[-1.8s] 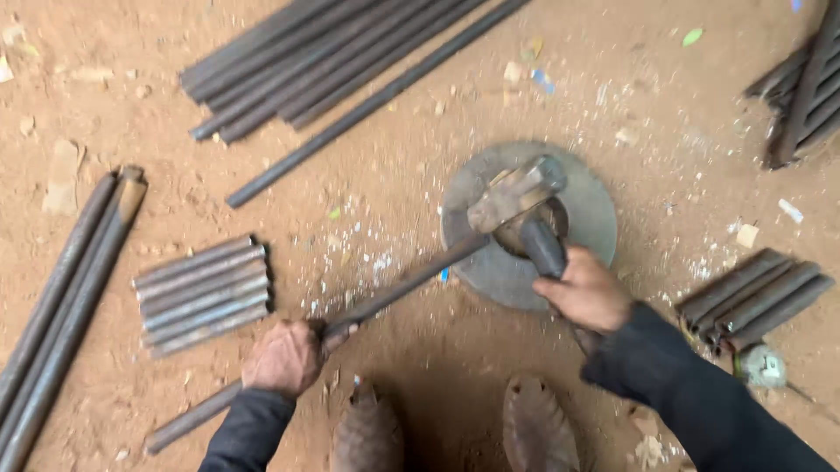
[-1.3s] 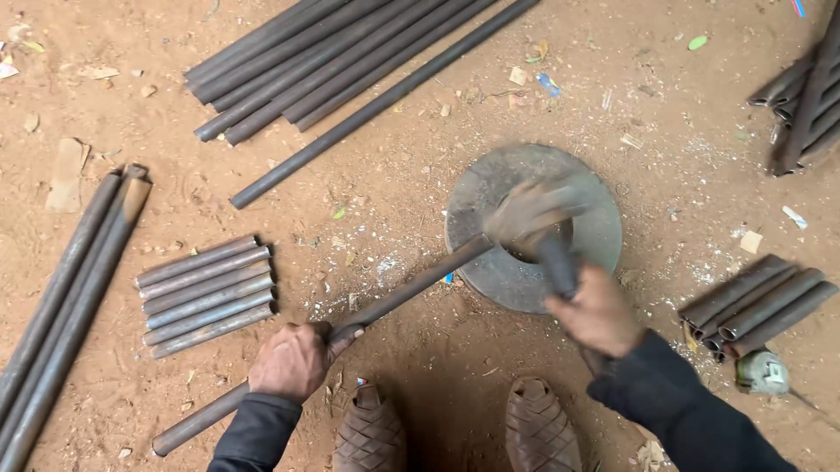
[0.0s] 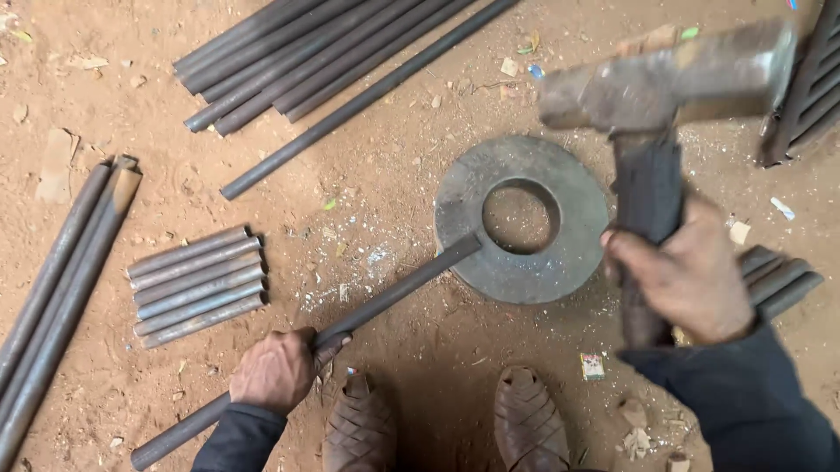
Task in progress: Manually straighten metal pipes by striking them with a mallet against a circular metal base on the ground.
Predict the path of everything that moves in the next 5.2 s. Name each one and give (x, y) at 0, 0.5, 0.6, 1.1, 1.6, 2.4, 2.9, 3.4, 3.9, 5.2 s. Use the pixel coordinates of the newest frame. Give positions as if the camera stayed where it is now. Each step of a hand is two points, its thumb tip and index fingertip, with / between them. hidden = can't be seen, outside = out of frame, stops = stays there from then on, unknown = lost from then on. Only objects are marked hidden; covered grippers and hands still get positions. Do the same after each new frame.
short-handled sledge hammer: (648, 164) (563, 211) (596, 195) (563, 294) (573, 297) (573, 297) (573, 297) (583, 307) (563, 312) (562, 308)
metal pipe with flattened ends: (312, 349) (318, 347) (316, 353) (320, 349) (288, 329) (361, 327) (318, 339) (292, 351) (299, 349) (313, 323)
left hand: (333, 337)/(309, 350) (340, 348)/(308, 358) (341, 349)/(311, 361) (342, 347)/(308, 357) (274, 340)/(262, 346) (415, 338)/(386, 304) (342, 342)/(315, 344) (328, 352)/(288, 358) (343, 352)/(307, 351) (350, 306)/(324, 315)
right hand: (611, 238)/(618, 221) (555, 269)/(554, 231) (584, 269)/(584, 223) (552, 337)/(556, 334) (577, 281)/(590, 254) (443, 313)/(437, 279) (529, 255)/(553, 238) (566, 335)/(572, 325) (559, 343)/(570, 317) (548, 336)/(562, 339)

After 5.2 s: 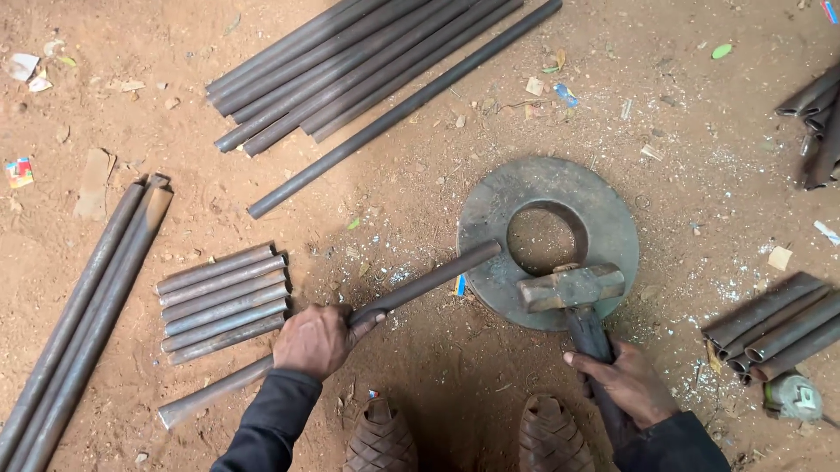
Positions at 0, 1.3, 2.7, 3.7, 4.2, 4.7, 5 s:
short-handled sledge hammer: (587, 330) (581, 307) outside (579, 245) (586, 228) (588, 292) (592, 293)
metal pipe with flattened ends: (332, 330) (360, 306) (348, 311) (338, 314) (342, 312) (335, 312) (342, 312)
left hand: (369, 316)/(344, 323) (371, 308)/(338, 323) (387, 299)/(354, 311) (393, 302)/(350, 320) (388, 301)/(357, 311) (371, 314)/(342, 298) (376, 305)/(346, 309)
right hand: (571, 359)/(585, 362) (583, 346)/(577, 335) (724, 212)/(728, 215) (573, 299)/(583, 288) (575, 285)/(581, 264) (576, 336)/(591, 321) (585, 338)/(598, 320)

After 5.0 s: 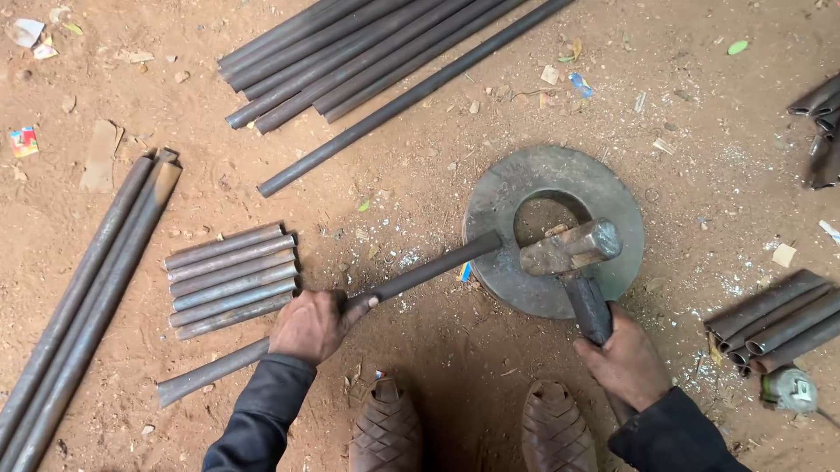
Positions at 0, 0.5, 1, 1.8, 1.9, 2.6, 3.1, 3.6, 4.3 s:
short-handled sledge hammer: (585, 296) (586, 283) (582, 270) (542, 268) (560, 244) (567, 277) (585, 307) (589, 297) (597, 274)
metal pipe with flattened ends: (332, 313) (345, 307) (342, 296) (311, 338) (327, 333) (329, 324) (340, 318) (352, 317) (353, 303)
left hand: (367, 306)/(336, 310) (364, 306)/(322, 319) (362, 294)/(323, 306) (365, 315)/(327, 326) (365, 315)/(326, 327) (362, 315)/(330, 328) (350, 327)/(327, 301) (374, 344)/(351, 316) (355, 337)/(331, 293)
right hand: (577, 341)/(590, 323) (580, 332)/(592, 334) (576, 324)/(584, 316) (546, 317)/(554, 299) (555, 299)/(554, 279) (559, 323)/(558, 317) (577, 350)/(580, 347) (580, 343)/(584, 334) (587, 323)/(599, 316)

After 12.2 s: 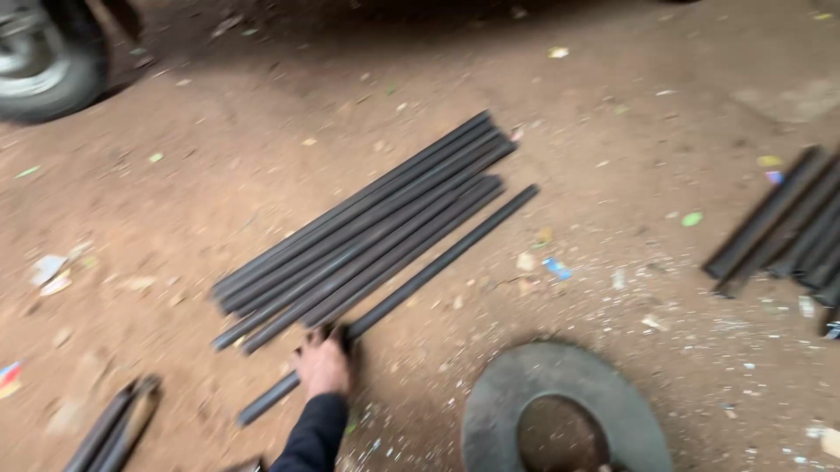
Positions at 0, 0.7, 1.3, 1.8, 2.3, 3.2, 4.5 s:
long dark metal pipe: (391, 303) hidden hidden outside outside outside outside

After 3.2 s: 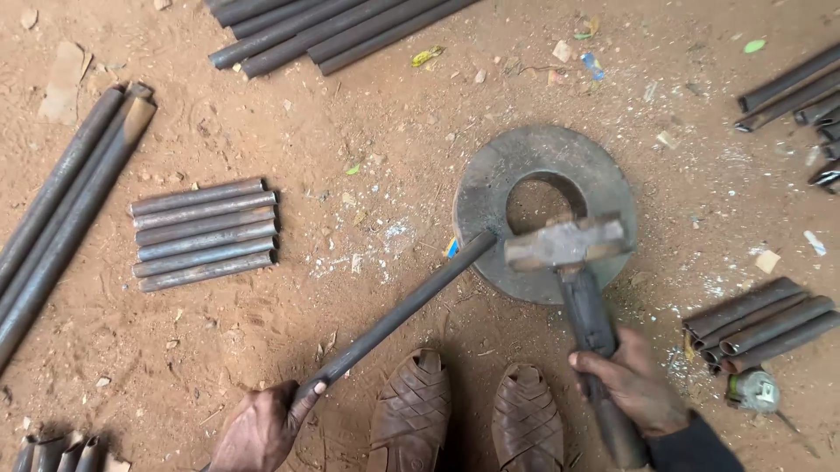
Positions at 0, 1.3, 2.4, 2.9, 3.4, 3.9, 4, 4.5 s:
short-handled sledge hammer: (584, 299) (592, 270) (604, 231) (553, 266) (729, 197) (566, 259) (603, 234) (544, 256)
long dark metal pipe: (312, 389) (262, 387) (256, 383) (281, 367) (280, 379) (276, 371) (272, 372) (256, 378)
left hand: (310, 392)/(297, 411) (303, 363)/(278, 379) (301, 362)/(276, 372) (295, 370)/(274, 381) (292, 382)/(265, 383) (295, 375)/(262, 383) (294, 374)/(259, 383) (275, 382)/(245, 390)
right hand: (574, 355)/(574, 326) (565, 309)/(575, 296) (598, 294)/(614, 268) (559, 323)/(567, 308) (669, 284)/(678, 245) (562, 322)/(562, 293) (587, 308)/(590, 284) (550, 310)/(552, 293)

